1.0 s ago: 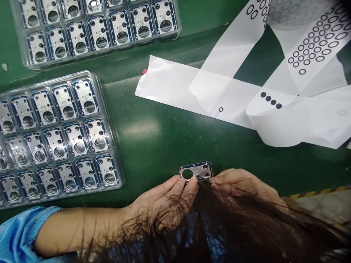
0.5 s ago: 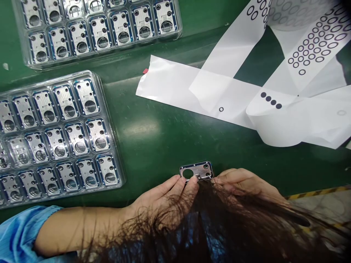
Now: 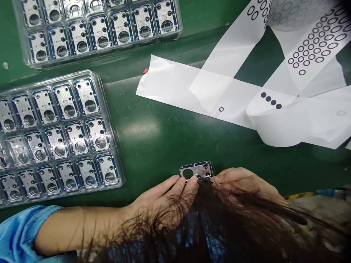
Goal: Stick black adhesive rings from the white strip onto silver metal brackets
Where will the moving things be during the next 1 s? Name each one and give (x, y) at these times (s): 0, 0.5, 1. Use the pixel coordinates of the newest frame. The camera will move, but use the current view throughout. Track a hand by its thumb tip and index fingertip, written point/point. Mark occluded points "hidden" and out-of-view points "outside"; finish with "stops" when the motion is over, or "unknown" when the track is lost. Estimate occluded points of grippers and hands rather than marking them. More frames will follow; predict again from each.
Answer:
right hand: (244, 196)/(225, 195) (231, 189)/(223, 193) (238, 194)/(223, 194)

